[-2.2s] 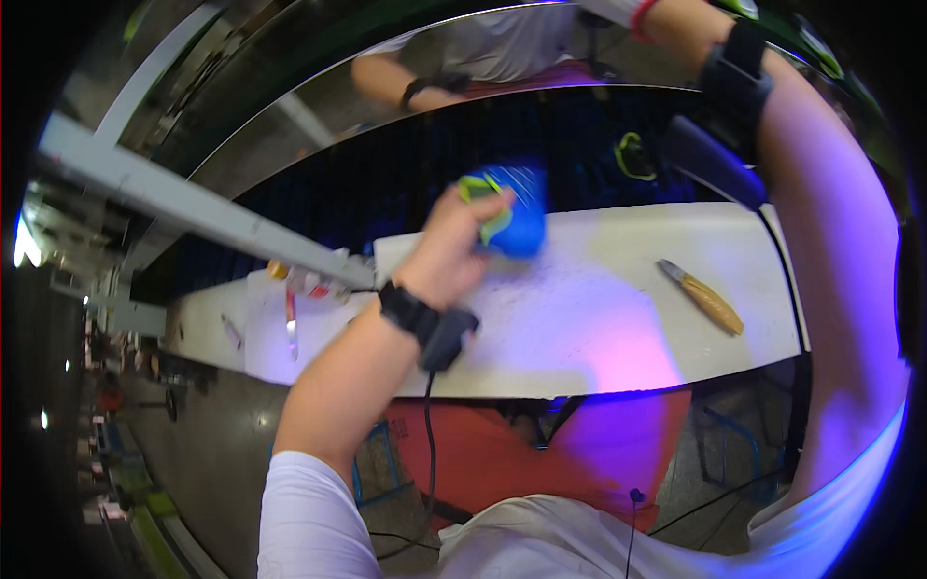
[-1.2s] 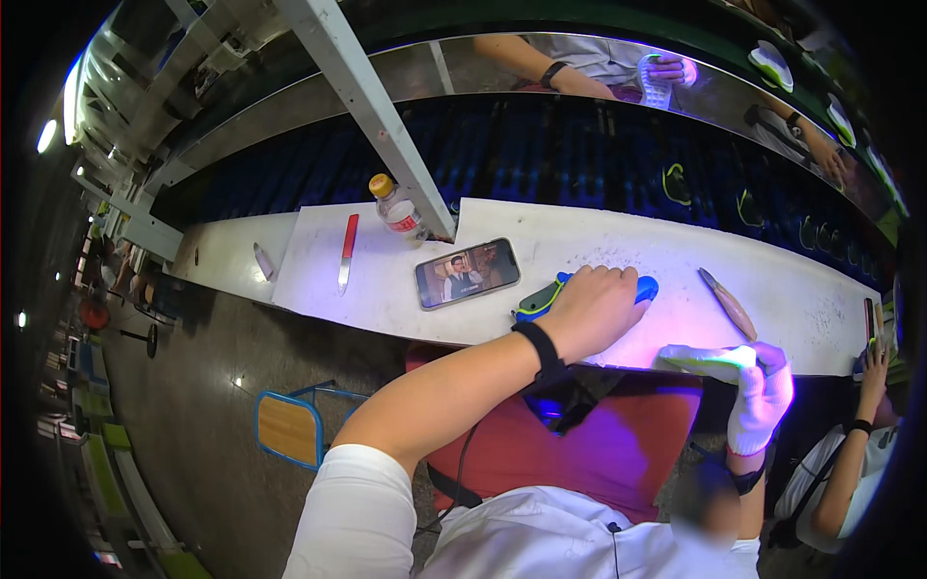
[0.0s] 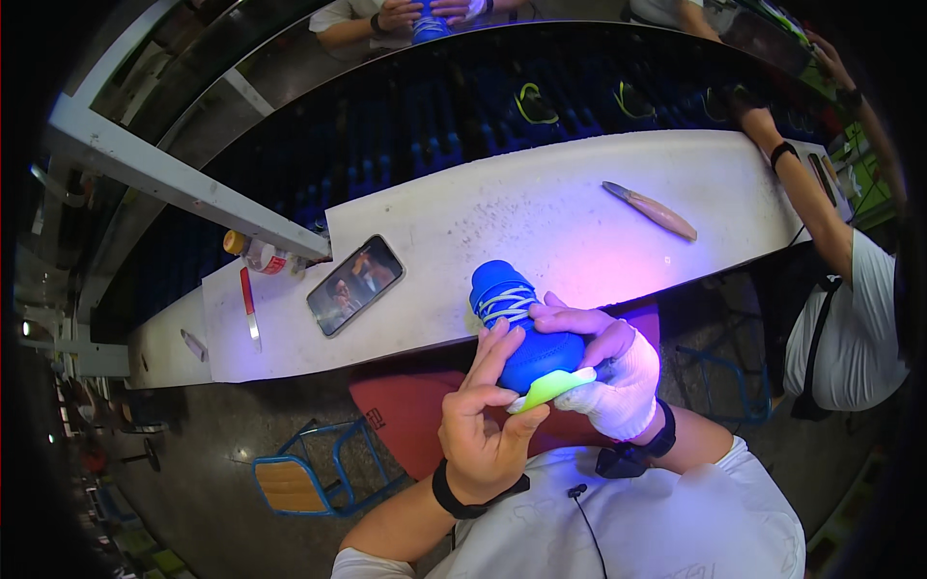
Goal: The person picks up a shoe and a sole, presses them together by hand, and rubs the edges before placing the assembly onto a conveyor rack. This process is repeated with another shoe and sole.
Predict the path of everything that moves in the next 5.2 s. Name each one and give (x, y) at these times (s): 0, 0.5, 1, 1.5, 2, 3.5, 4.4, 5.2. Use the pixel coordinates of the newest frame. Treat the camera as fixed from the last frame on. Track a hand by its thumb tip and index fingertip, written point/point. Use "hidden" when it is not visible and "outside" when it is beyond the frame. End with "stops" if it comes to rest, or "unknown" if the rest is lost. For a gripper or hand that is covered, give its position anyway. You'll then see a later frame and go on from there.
blue sneaker upper: (521, 323) (507, 333) (463, 352) (452, 362) (441, 362) (567, 321) (539, 284) (541, 249)
white and lime shoe sole: (553, 388) (537, 398) (474, 413) (464, 414) (468, 396) (601, 377) (596, 274) (623, 283)
left hand: (550, 414)/(503, 391) (539, 407)/(520, 363) (492, 427)/(462, 375) (457, 431)/(430, 391) (465, 406)/(403, 346) (595, 381)/(562, 356) (556, 327)/(537, 237) (555, 284)/(511, 228)
right hand: (548, 404)/(583, 366) (533, 416)/(571, 379) (505, 395)/(507, 367) (490, 395)/(503, 352) (474, 384)/(481, 370) (600, 402)/(627, 352) (585, 274)/(565, 210) (557, 194)/(536, 204)

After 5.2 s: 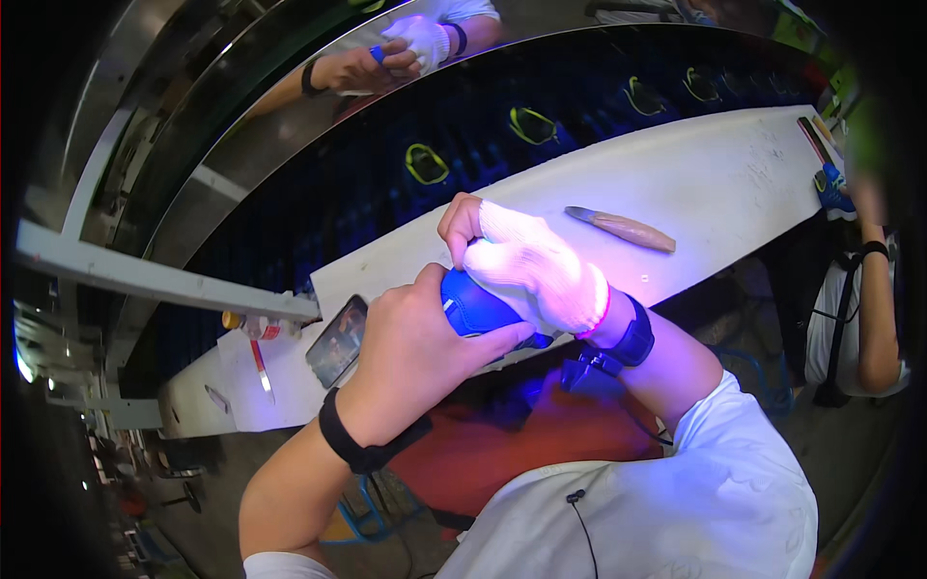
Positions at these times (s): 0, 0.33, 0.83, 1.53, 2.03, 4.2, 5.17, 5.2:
blue sneaker upper: (481, 307) (562, 370) (467, 366) hidden hidden hidden hidden hidden
white and lime shoe sole: (567, 331) (579, 333) (487, 403) hidden hidden hidden hidden hidden
blue sneaker upper: (424, 162) (424, 162) (424, 162) (424, 162) (424, 162) (487, 352) (471, 398) (465, 400)
white and lime shoe sole: outside outside outside outside outside (507, 410) (495, 465) (485, 464)
left hand: (508, 333)/(460, 283) (576, 396)/(532, 350) (492, 423)/(447, 372) (402, 434)/(344, 382) (424, 219)/(379, 194) (479, 424)/(463, 419) (472, 480)/(453, 446) (454, 482)/(441, 449)
right hand: (470, 262)/(466, 266) (576, 348)/(525, 317) (509, 399)/(505, 314) unknown

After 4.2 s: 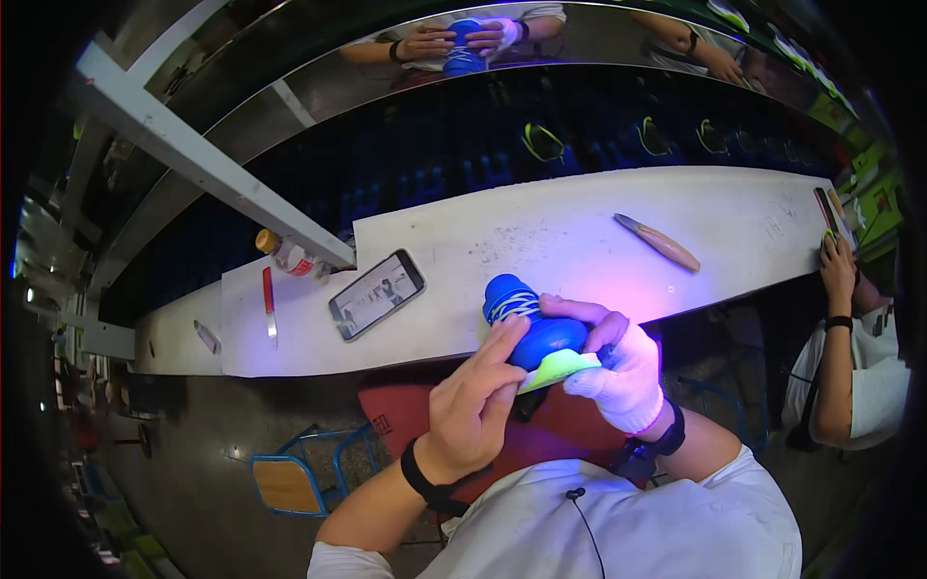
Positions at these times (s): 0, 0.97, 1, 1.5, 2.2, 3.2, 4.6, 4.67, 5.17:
blue sneaker upper: (530, 324) (502, 370) (495, 371) (445, 387) (457, 380) (552, 343) (541, 315) (551, 313) (481, 299)
white and lime shoe sole: (559, 371) (535, 421) (525, 420) (465, 420) (463, 414) (552, 404) (584, 305) (584, 302) (602, 293)
left hand: (526, 384)/(518, 374) (523, 434)/(508, 398) (508, 433)/(496, 400) (467, 444)/(439, 403) (455, 431)/(426, 353) (567, 409)/(533, 402) (557, 357)/(532, 268) (561, 359)/(526, 277) (532, 326)/(478, 292)
right hand: (561, 381)/(585, 354) (525, 429)/(547, 387) (521, 423)/(541, 379) (497, 399)/(507, 373) (491, 391)/(508, 378) (541, 440)/(549, 371) (565, 314)/(562, 256) (550, 332)/(544, 263) (501, 237)/(492, 248)

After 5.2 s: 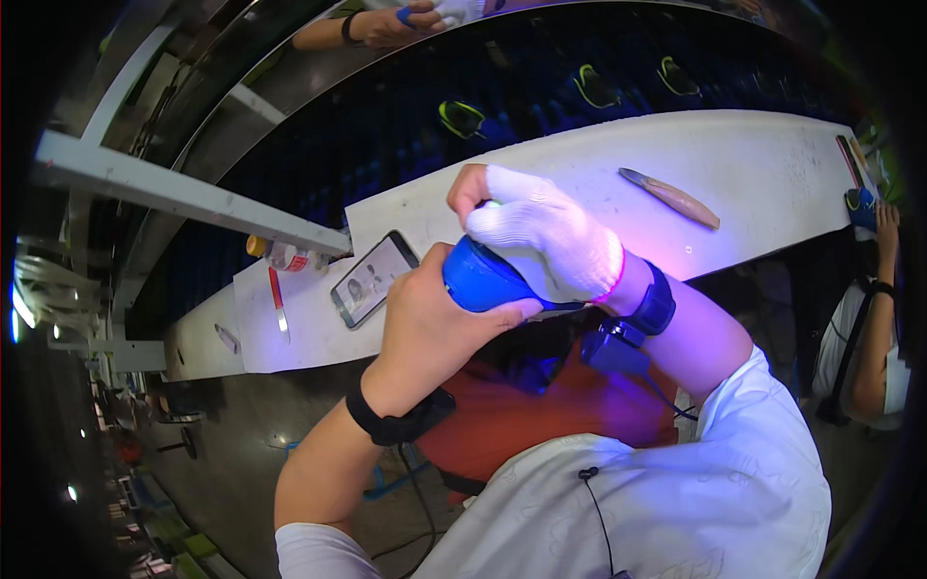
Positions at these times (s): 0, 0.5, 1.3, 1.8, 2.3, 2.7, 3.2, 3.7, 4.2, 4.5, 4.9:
blue sneaker upper: (484, 278) (615, 311) (516, 328) outside hidden hidden hidden hidden hidden hidden hidden
white and lime shoe sole: (602, 273) (618, 264) (543, 363) outside hidden hidden hidden hidden hidden hidden hidden
blue sneaker upper: (462, 119) (462, 119) (462, 119) (462, 119) (462, 119) (462, 119) (423, 130) (494, 188) (529, 238) (486, 250) (542, 273)
white and lime shoe sole: outside outside outside outside outside outside outside outside (498, 33) (661, 251) (660, 258)
left hand: (532, 309)/(474, 274) (619, 339)/(568, 279) (515, 381)/(485, 327) (535, 434)/(492, 365) (463, 412)/(438, 381) (444, 415)/(423, 389) (448, 126)/(407, 136) (484, 184)/(498, 190) (514, 289)/(504, 241) (568, 228)/(539, 221) (562, 302)/(529, 268)
right hand: (478, 219)/(475, 229) (629, 267)/(563, 216) (580, 333)/(553, 287) unknown

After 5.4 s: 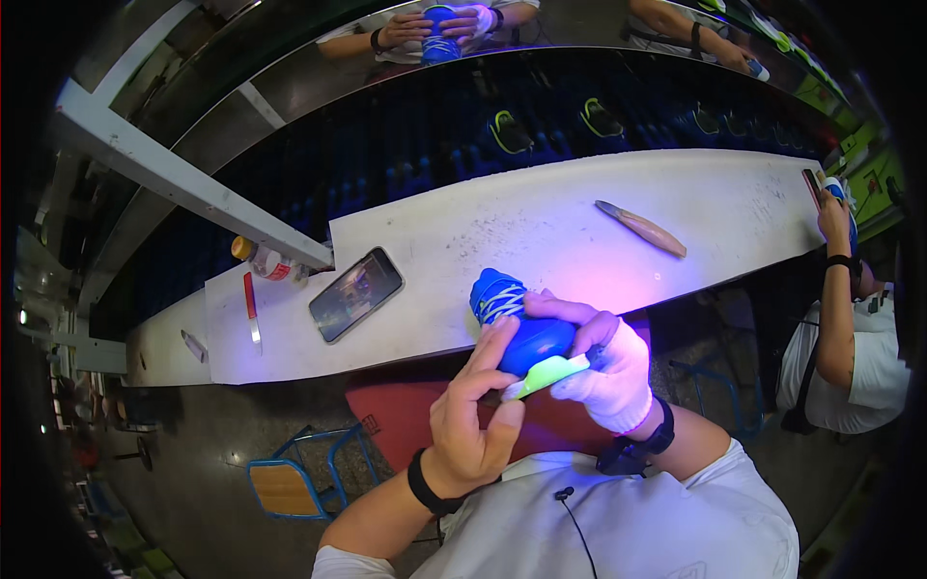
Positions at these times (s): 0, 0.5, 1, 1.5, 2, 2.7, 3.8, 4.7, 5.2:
blue sneaker upper: (519, 324) (527, 328) (569, 278) (522, 300) (457, 317) (541, 307) (550, 269) (490, 279) (615, 300)
white and lime shoe sole: (550, 375) (549, 393) (553, 367) (499, 377) (472, 365) (563, 368) (577, 306) (492, 220) (623, 260)
left hand: (537, 399)/(511, 381) (543, 421)/(506, 410) (505, 419)/(490, 386) (473, 434)/(448, 393) (460, 408)/(407, 348) (549, 380)/(524, 364) (530, 344)/(524, 266) (517, 310)/(475, 267) (607, 343)/(567, 289)
right hand: (554, 386)/(577, 349) (540, 418)/(578, 379) (508, 418)/(536, 383) (488, 392)/(506, 358) (469, 385)/(479, 373) (550, 430)/(565, 355) (641, 267)/(616, 283) (485, 232)/(481, 241) (638, 272)/(582, 239)

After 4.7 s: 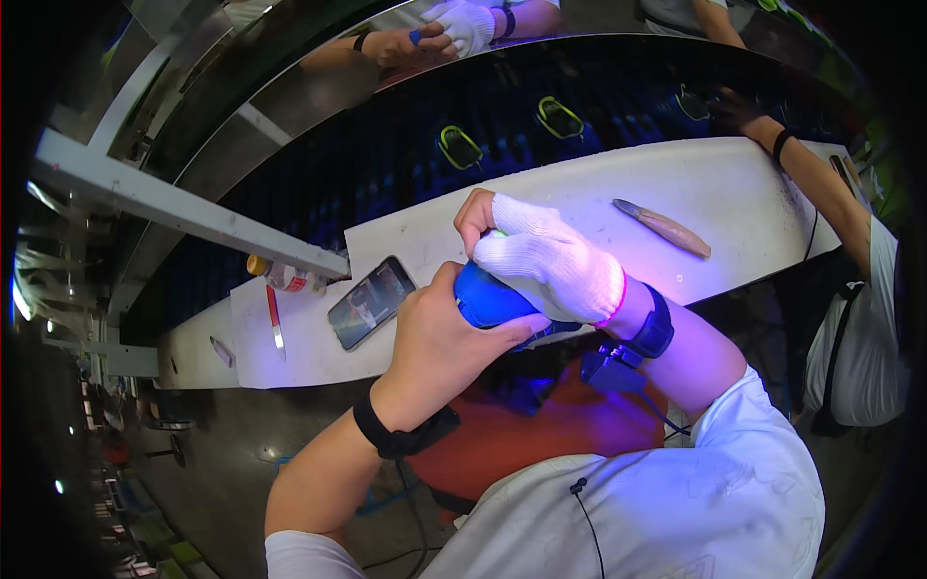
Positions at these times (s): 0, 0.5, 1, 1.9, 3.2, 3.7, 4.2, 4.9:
blue sneaker upper: (492, 298) (610, 329) (522, 348) hidden hidden hidden hidden hidden
white and lime shoe sole: (492, 236) (619, 285) (539, 386) hidden hidden hidden hidden hidden
blue sneaker upper: (459, 146) (459, 146) (459, 146) (459, 146) (514, 270) (573, 265) (539, 328) (533, 365)
white and lime shoe sole: hidden hidden hidden outside (463, 62) (644, 321) (566, 388) (554, 430)
left hand: (527, 325)/(483, 280) (620, 360)/(575, 306) (533, 411)/(497, 340) (438, 392)/(399, 350) (484, 294)/(457, 255) (574, 289)/(553, 256) (525, 393)/(520, 391) (543, 447)/(505, 422)
right hand: (481, 253)/(482, 258) (647, 294)/(589, 254) (560, 368)/(568, 290) unknown

